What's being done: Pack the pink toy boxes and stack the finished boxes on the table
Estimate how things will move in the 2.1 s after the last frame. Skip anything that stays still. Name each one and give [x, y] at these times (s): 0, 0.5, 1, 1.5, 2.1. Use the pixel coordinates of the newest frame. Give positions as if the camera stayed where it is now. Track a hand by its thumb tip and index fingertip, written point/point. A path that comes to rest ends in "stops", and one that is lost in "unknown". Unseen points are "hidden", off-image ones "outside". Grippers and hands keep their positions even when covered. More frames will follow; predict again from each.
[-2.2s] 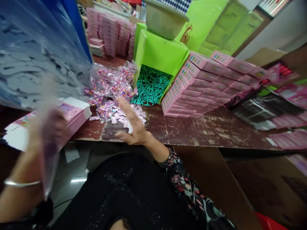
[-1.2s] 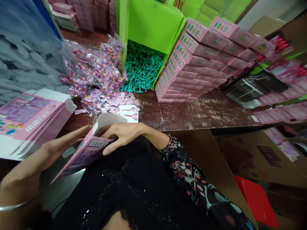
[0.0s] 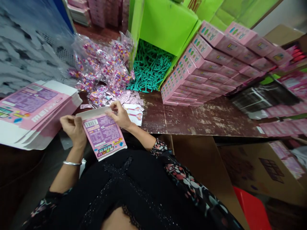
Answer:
pink toy box: [102, 133] [104, 138] [104, 136] [96, 131] [91, 149]
left hand: [78, 112]/[75, 121] [89, 121]/[87, 124] [89, 116]/[91, 118] [80, 123]/[73, 116] [93, 147]/[92, 134]
right hand: [100, 108]/[109, 109] [97, 116]/[110, 117] [97, 117]/[100, 121] [105, 126]/[100, 110] [113, 126]/[118, 128]

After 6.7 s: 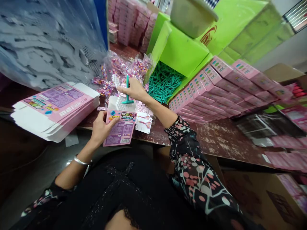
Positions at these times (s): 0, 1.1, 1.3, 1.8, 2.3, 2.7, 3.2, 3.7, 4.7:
pink toy box: [120, 126] [121, 128] [120, 129] [119, 127] [111, 132] [110, 131] [115, 128] [118, 128] [121, 141]
white plastic pegboard: [118, 93] [119, 105] [120, 106] hidden hidden hidden hidden hidden hidden
small bag of colorful beads: hidden hidden hidden hidden [134, 86] [130, 82] [125, 109] hidden hidden
left hand: [118, 118]/[110, 116] [121, 120]/[113, 116] [121, 121]/[113, 117] [119, 118]/[109, 115] [114, 120]/[105, 118] [112, 119]/[104, 119] [114, 121]/[108, 114] [116, 119]/[109, 113] [112, 118]/[106, 121]
right hand: [114, 88]/[125, 90] [119, 96]/[119, 97] [118, 97]/[115, 94] [115, 106]/[120, 107] [133, 86]/[138, 79] [126, 78]/[138, 82] [121, 103]/[130, 100] [117, 111]/[125, 115] [123, 121]/[132, 121]

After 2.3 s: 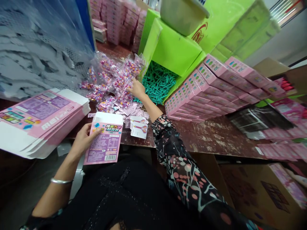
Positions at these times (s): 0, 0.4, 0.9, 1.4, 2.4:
pink toy box: [105, 141] [103, 140] [109, 137] [111, 137] [116, 151]
small bag of colorful beads: [127, 88] [121, 85] [118, 115] hidden hidden
right hand: [126, 89]/[131, 81] [117, 82]/[130, 85] [113, 109]/[123, 105] [109, 119]/[119, 123] [116, 130]/[126, 128]

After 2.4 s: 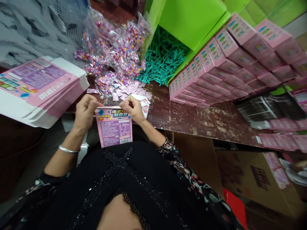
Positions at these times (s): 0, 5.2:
pink toy box: [115, 127] outside
pink toy box: [31, 80] [79, 99]
left hand: [103, 102]/[96, 105] [82, 91]/[60, 102]
right hand: [114, 105]/[126, 106] [134, 95]/[133, 75]

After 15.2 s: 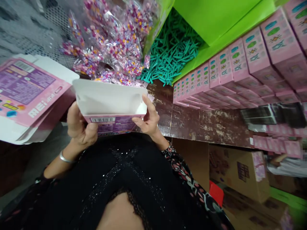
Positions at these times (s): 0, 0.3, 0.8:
pink toy box: [113, 112] [111, 115] [107, 126]
left hand: [95, 126]/[79, 97] [93, 100]/[94, 98] [87, 104]/[89, 108]
right hand: [127, 120]/[128, 97] [123, 96]/[120, 104] [105, 103]/[114, 106]

